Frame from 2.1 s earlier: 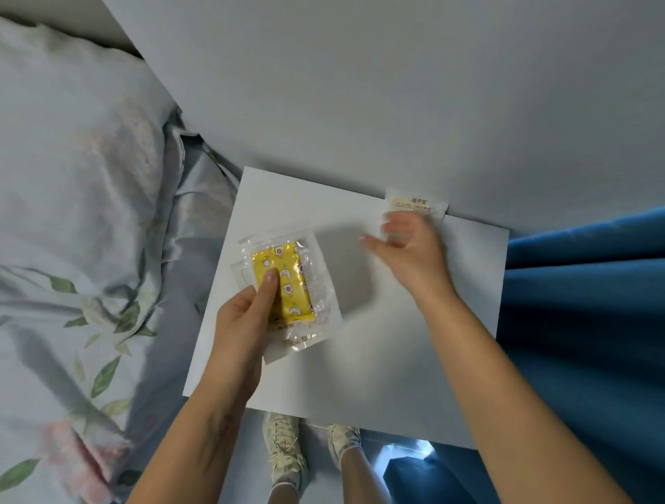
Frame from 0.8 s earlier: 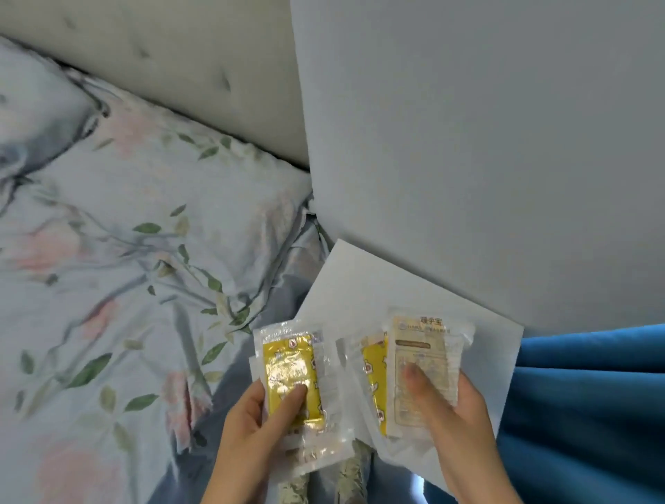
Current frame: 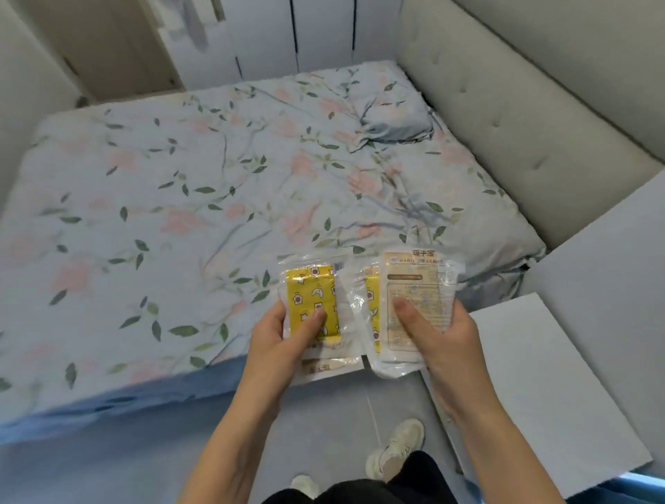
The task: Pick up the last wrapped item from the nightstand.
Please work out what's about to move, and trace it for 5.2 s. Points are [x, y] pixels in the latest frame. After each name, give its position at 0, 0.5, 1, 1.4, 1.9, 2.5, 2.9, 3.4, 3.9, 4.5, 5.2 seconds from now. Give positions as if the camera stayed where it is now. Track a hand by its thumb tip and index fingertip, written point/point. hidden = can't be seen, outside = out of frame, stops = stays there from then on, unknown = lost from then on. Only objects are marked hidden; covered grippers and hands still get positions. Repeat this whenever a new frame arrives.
yellow patterned wrapped packets: [317, 314] outside outside outside outside outside outside outside outside outside outside
wrapped packets with beige label: [409, 310] outside outside outside outside outside outside outside outside outside outside
left hand: [321, 311]/[322, 300] outside outside outside outside outside outside outside outside outside outside
right hand: [395, 304]/[398, 283] outside outside outside outside outside outside outside outside outside outside

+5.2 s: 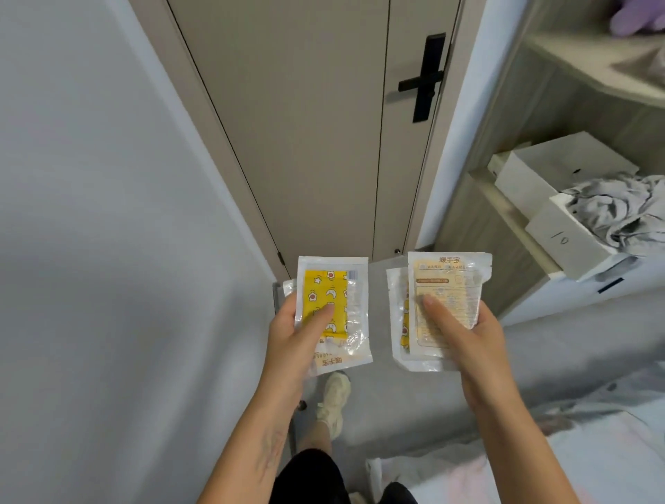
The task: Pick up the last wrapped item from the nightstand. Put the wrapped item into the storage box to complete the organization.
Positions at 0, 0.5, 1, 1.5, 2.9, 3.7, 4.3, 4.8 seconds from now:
yellow patterned wrapped packets: [330, 312] [379, 164] [515, 130] outside outside hidden hidden hidden
wrapped packets with beige label: [439, 308] [446, 174] [580, 147] outside outside outside outside outside
left hand: [331, 306]/[328, 289] [380, 161]/[383, 151] [519, 128]/[527, 119] outside outside outside outside outside
right hand: [426, 299]/[430, 286] [438, 163]/[443, 161] [578, 130]/[582, 134] outside outside outside outside outside

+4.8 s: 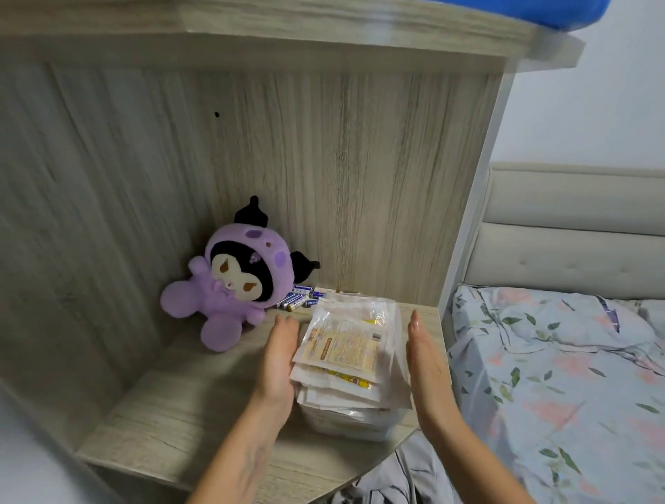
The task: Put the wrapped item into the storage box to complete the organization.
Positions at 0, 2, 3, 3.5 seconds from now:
left hand: [290, 318]/[324, 318] [317, 298]/[330, 290] [335, 399]/[348, 362] [344, 392]/[331, 335]
right hand: [409, 323]/[409, 304] [382, 308]/[389, 300] [361, 411]/[353, 374] [367, 397]/[363, 351]

